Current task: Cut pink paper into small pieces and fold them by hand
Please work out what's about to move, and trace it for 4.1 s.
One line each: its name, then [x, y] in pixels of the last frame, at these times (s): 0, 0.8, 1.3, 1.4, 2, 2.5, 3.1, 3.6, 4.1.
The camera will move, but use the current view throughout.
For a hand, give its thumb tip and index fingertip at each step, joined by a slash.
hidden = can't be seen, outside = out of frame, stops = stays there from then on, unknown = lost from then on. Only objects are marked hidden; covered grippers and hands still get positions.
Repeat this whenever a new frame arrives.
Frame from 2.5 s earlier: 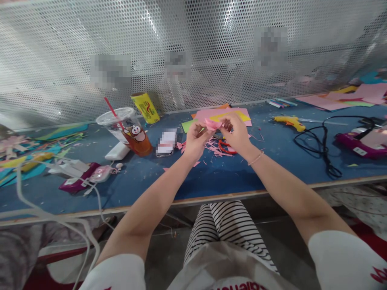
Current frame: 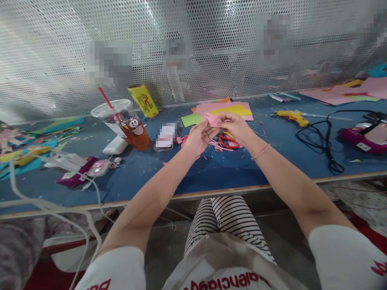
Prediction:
right hand: [216, 124]/[218, 124] [219, 124]/[217, 122] [220, 123]/[214, 124] [223, 124]/[213, 123] [223, 116]/[218, 117] [212, 125]/[216, 127] [213, 126]/[214, 130] [212, 126]/[217, 128] [212, 129]/[214, 127]

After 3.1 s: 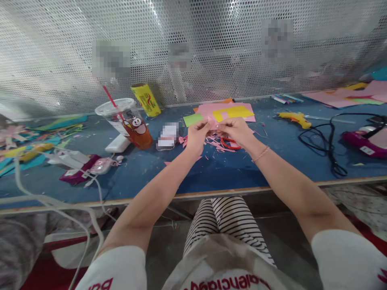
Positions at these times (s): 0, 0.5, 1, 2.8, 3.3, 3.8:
small folded pink paper: [213, 122] [215, 122] [212, 126] [203, 121] stops
red-handled scissors: [227, 142] [227, 142] [227, 142] hidden hidden [216, 130]
left hand: [215, 121]/[213, 123] [216, 124]/[215, 125] [214, 122]/[212, 124] [203, 119]/[199, 122] stops

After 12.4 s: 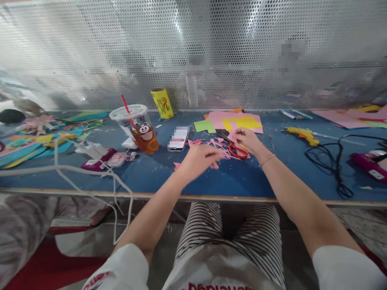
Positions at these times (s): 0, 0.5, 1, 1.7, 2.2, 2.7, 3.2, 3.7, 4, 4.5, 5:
small folded pink paper: [233, 136] [232, 136] [229, 136] [225, 136] [223, 137] [223, 138] [223, 139] [225, 138] [225, 134] stops
right hand: [233, 137]/[235, 135] [234, 137]/[233, 135] [234, 134]/[236, 134] [228, 136]/[230, 134] [226, 137]/[224, 135] [229, 137]/[224, 137] [231, 137]/[224, 140] [231, 138]/[223, 140] [233, 131]/[232, 129] [228, 133]/[227, 137] [229, 133]/[228, 135]

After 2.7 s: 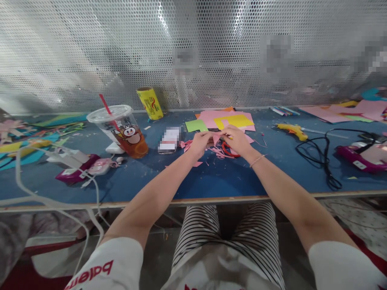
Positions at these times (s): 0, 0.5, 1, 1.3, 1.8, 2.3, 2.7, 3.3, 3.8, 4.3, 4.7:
left hand: [215, 134]/[218, 135] [215, 134]/[216, 134] [218, 135]/[218, 134] [218, 132]/[216, 133] [222, 133]/[221, 134] [222, 134]/[220, 136] [221, 137]/[219, 141] [219, 133]/[215, 138] [218, 133]/[216, 136] [221, 136]/[218, 137] [223, 137]/[221, 138]
right hand: [222, 136]/[218, 137] [224, 136]/[218, 139] [225, 137]/[217, 139] [226, 129]/[225, 128] [221, 132]/[221, 136] [222, 131]/[221, 134] [222, 133]/[222, 137] [223, 133]/[219, 128] [221, 137]/[217, 134] [222, 137]/[219, 137] [224, 132]/[223, 132]

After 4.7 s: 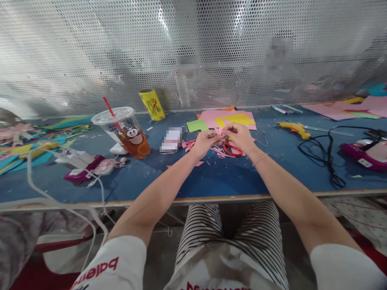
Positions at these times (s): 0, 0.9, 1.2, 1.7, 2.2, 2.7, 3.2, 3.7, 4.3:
left hand: [223, 137]/[221, 137] [226, 137]/[224, 140] [224, 136]/[223, 139] [224, 137]/[224, 140] [225, 137]/[222, 141] [218, 128]/[218, 131] [223, 137]/[223, 133] stops

